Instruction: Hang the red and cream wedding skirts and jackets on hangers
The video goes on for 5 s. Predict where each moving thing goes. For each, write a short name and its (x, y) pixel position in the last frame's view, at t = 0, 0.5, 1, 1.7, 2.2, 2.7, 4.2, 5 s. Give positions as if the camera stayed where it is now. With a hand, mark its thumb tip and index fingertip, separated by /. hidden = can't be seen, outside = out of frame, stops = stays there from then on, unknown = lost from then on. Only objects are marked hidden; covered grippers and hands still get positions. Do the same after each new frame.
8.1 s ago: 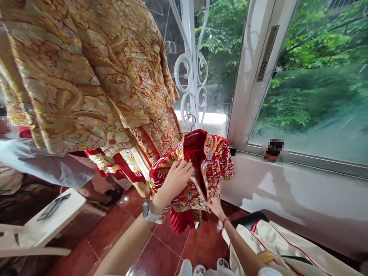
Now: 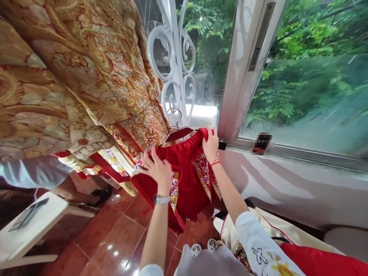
red pleated skirt with embroidered panels: (183, 175) (181, 207) (195, 222) (194, 231) (182, 205) (177, 188) (190, 188) (180, 181)
left hand: (163, 164)/(153, 151) (148, 200)/(153, 195) (179, 233)/(177, 220) (137, 229)/(144, 211) unknown

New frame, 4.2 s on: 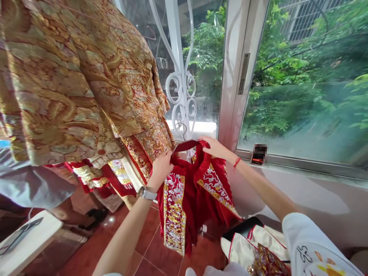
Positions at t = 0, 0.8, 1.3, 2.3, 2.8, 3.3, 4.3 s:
red pleated skirt with embroidered panels: (193, 192) (183, 188) (188, 189) (188, 188) (188, 186) (190, 188) (190, 184)
left hand: (169, 162)/(171, 154) (169, 207)/(167, 196) (184, 207)/(189, 208) (162, 171)/(164, 166) (158, 189)/(158, 188) (173, 163)/(171, 158) (168, 160)/(168, 157)
right hand: (204, 149)/(195, 141) (193, 206)/(189, 206) (194, 222)/(192, 221) (189, 214)/(184, 213) (192, 211)/(186, 214) (203, 207)/(205, 218) (202, 203)/(206, 213)

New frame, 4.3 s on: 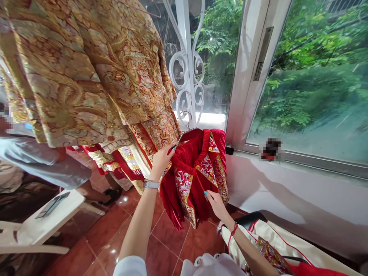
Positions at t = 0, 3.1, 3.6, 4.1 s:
left hand: (174, 150)/(174, 147) (196, 216)/(196, 207) (195, 210)/(197, 205) unknown
right hand: (205, 194)/(209, 204) (198, 211)/(202, 215) (194, 207)/(198, 212) (194, 201)/(198, 207)

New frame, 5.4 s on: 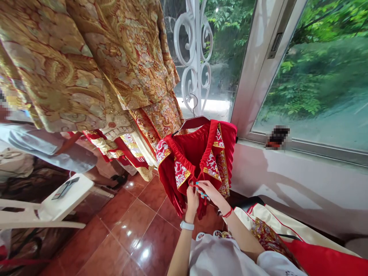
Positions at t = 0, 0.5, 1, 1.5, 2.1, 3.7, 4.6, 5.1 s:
red pleated skirt with embroidered panels: (197, 163) (197, 163) (197, 164) (195, 163) (196, 161) (198, 170) (198, 169) (197, 166)
left hand: (197, 187)/(197, 188) (196, 185)/(198, 184) (189, 184)/(189, 180) (197, 176)/(198, 174) (205, 192)/(206, 192) (209, 191)/(209, 194) (172, 170)/(175, 166) (172, 135)/(174, 137)
right hand: (194, 184)/(198, 190) (194, 176)/(198, 181) (193, 183)/(193, 189) (201, 167)/(200, 165) (204, 187)/(205, 190) unknown

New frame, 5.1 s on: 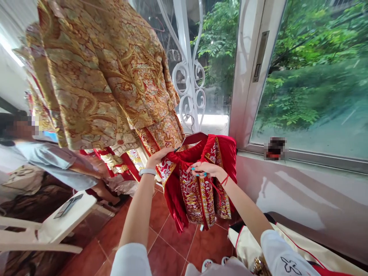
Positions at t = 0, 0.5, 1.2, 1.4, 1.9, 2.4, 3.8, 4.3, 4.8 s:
left hand: (173, 149)/(175, 151) (178, 145)/(181, 143) (209, 189)/(209, 193) (207, 193)/(209, 201) (198, 198)/(201, 208) (202, 197)/(205, 206) (199, 145)/(199, 147) (187, 147)/(187, 143) (150, 170)/(147, 172)
right hand: (191, 172)/(188, 174) (195, 170)/(194, 172) (191, 170)/(192, 172) (190, 162)/(189, 164) (194, 164)/(186, 171) (189, 151)/(185, 154) (196, 161)/(200, 165) (198, 158)/(196, 163) (197, 159)/(196, 163)

